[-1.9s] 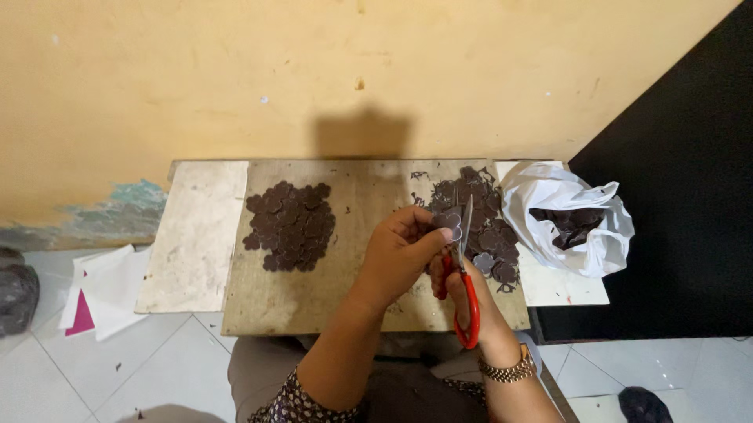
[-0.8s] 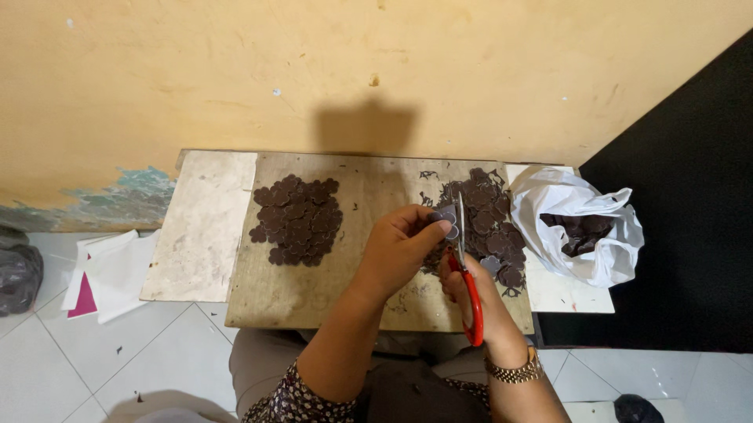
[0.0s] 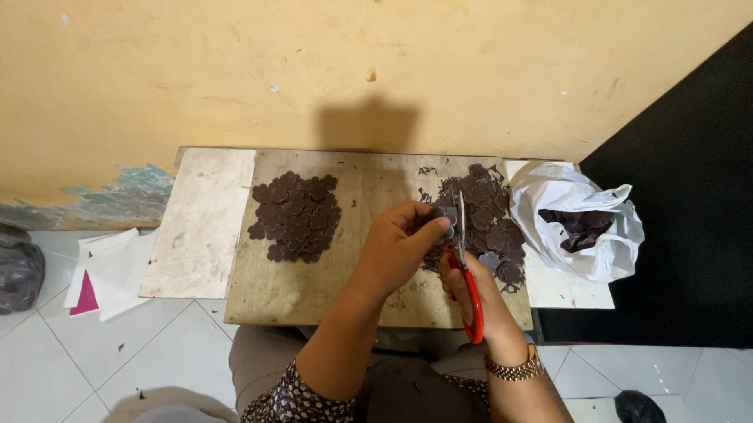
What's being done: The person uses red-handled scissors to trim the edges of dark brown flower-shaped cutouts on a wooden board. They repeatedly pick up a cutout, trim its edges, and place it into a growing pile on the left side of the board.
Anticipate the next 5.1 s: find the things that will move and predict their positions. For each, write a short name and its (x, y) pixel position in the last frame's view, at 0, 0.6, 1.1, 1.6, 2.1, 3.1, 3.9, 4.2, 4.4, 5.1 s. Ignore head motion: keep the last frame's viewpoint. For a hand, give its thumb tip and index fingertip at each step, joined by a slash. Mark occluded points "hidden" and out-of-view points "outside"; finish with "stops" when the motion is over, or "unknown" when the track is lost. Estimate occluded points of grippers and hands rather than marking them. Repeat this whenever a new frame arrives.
red-handled scissors: (462, 258) (481, 279) (465, 288) (460, 292) (460, 292) (450, 290) (446, 283) (444, 289) (444, 296) (431, 308)
dark brown flower cutout: (445, 220) (459, 239) (443, 247) (434, 247) (434, 248) (422, 241) (423, 232) (427, 242) (427, 249) (417, 264)
left hand: (442, 222)/(442, 223) (460, 243)/(459, 242) (445, 248)/(447, 248) (437, 249)/(437, 245) (439, 260)/(433, 239) (425, 251)/(414, 234) (423, 242)/(412, 226) (428, 251)/(419, 233) (426, 260)/(418, 242) (417, 268)/(412, 257)
right hand: (449, 268)/(443, 276) (471, 284)/(463, 300) (451, 297)/(446, 305) (448, 296)/(448, 314) (446, 304)/(444, 310) (435, 302)/(439, 309) (431, 296)/(434, 303) (425, 302)/(425, 302) (429, 310)/(422, 308) (417, 324)/(412, 321)

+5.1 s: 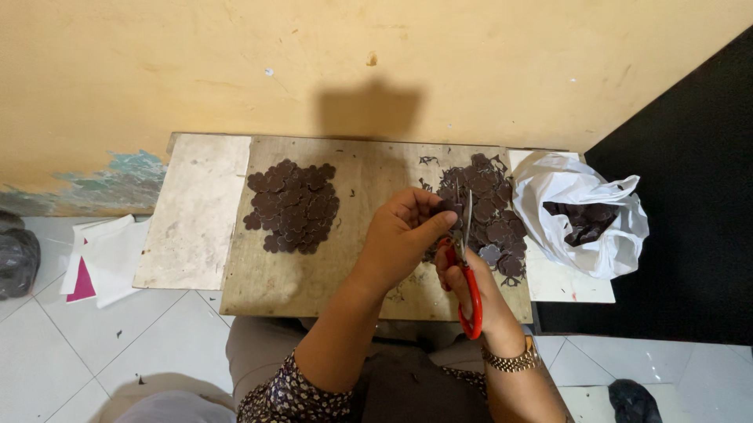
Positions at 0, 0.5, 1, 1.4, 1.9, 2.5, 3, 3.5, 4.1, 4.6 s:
red-handled scissors: (462, 256) (448, 251) (441, 251) (440, 264) (441, 267) (448, 263) (444, 247) (438, 250) (445, 247) (445, 253)
dark brown flower cutout: (448, 214) (433, 205) (423, 206) (425, 225) (425, 229) (430, 229) (418, 220) (387, 228) (367, 256) (385, 226)
left hand: (449, 217)/(443, 208) (430, 209)/(430, 195) (422, 212)/(419, 192) (425, 230)/(420, 227) (425, 231)/(419, 233) (431, 233)/(426, 235) (417, 224)/(416, 216) (395, 227)/(392, 222) (372, 257)/(366, 232) (391, 217)/(392, 210)
right hand: (451, 270)/(441, 271) (435, 266)/(425, 266) (429, 270)/(422, 265) (433, 284)/(421, 279) (438, 285)/(421, 283) (444, 274)/(433, 286) (421, 262)/(432, 268) (430, 260)/(447, 256) (434, 252)/(453, 244) (436, 252)/(453, 243)

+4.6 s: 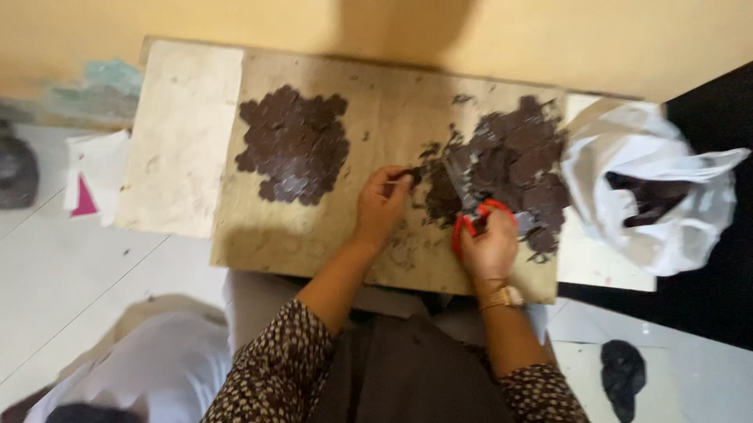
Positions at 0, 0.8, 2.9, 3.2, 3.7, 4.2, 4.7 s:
red-handled scissors: (471, 211) (450, 186) hidden (465, 206) (450, 186) (458, 193) (465, 186)
dark brown flower cutout: (408, 176) (569, 199) hidden hidden hidden hidden hidden
left hand: (416, 167)/(418, 158) (532, 208)/(559, 191) (380, 200)/(332, 137) (403, 180)/(363, 119) (415, 172)/(380, 114) (450, 197)/(427, 131) (446, 194)/(433, 144)
right hand: (461, 209)/(481, 201) (452, 197)/(463, 184) unknown

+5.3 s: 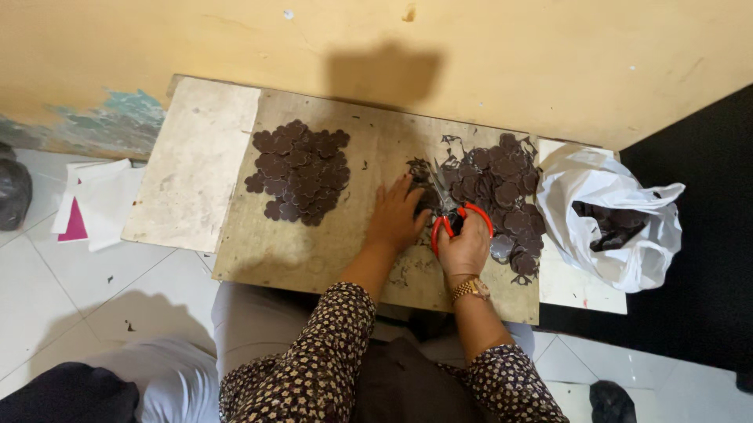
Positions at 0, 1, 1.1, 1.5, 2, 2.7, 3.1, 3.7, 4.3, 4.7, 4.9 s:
red-handled scissors: (449, 208) (454, 208) (455, 213) (488, 226) (488, 221) (486, 221) (484, 218) (476, 218) stops
dark brown flower cutout: (426, 197) (419, 188) (419, 187) (405, 191) (435, 215) (429, 218) stops
left hand: (440, 204)/(429, 173) (417, 185)/(419, 163) (418, 182)/(417, 159) (414, 178)/(407, 156) (453, 197)/(452, 193) (443, 217)/(436, 191) (444, 215)/(437, 193) (448, 213)/(447, 192) (442, 212)/(445, 198) stops
right hand: (437, 205)/(463, 189) (443, 209)/(467, 190) (445, 211)/(467, 193) (469, 221)/(500, 209) (469, 220)/(502, 204) (471, 220)/(500, 206) (470, 217)/(499, 205) (462, 224)/(487, 214) (465, 219)/(494, 206) stops

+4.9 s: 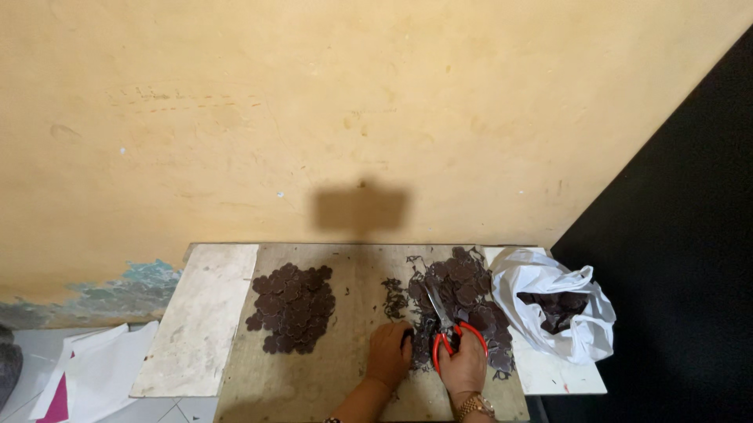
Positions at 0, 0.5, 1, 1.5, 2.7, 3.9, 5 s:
red-handled scissors: (447, 325) (450, 327) (463, 333) (502, 288) (521, 312) (471, 338) (465, 343)
dark brown flower cutout: (407, 336) (442, 270) (458, 280) (452, 283) (465, 301) (456, 301) (452, 300)
left hand: (413, 330)/(415, 316) (431, 272)/(427, 251) (441, 286)/(435, 259) (438, 288)/(425, 256) (449, 299)/(456, 291) (456, 310)/(442, 313) (453, 308)/(437, 313)
right hand: (438, 331)/(460, 314) (437, 330)/(459, 314) (443, 321)/(459, 306) (460, 285)/(481, 285) (478, 311)/(494, 315) (451, 347)/(440, 337) (459, 350)/(436, 348)

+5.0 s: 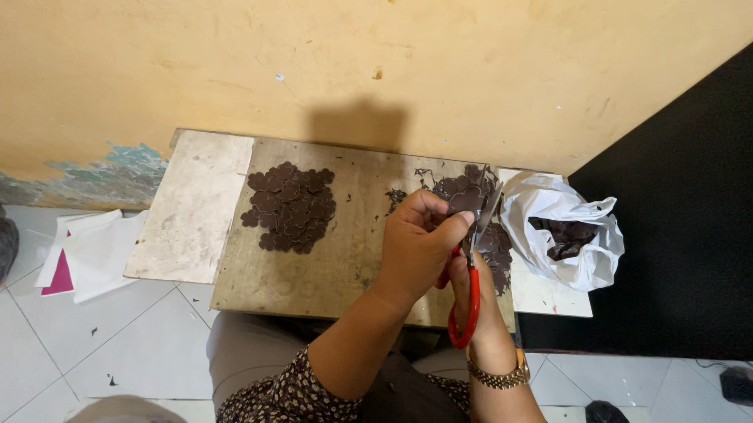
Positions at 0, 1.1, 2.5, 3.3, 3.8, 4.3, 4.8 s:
dark brown flower cutout: (465, 206) (453, 210) (462, 213) (465, 218) (473, 230) (471, 230) (466, 231)
left hand: (465, 215)/(445, 218) (452, 217)/(437, 216) (462, 224)/(452, 222) (469, 229)/(464, 228) (479, 238)/(468, 244) (474, 231)/(468, 230) (469, 231)/(459, 234)
right hand: (464, 258)/(436, 255) (452, 263)/(444, 270) (464, 273)/(443, 271) (471, 275)/(444, 271) (469, 268)/(442, 261) (466, 268)/(443, 268) (466, 270)/(444, 274)

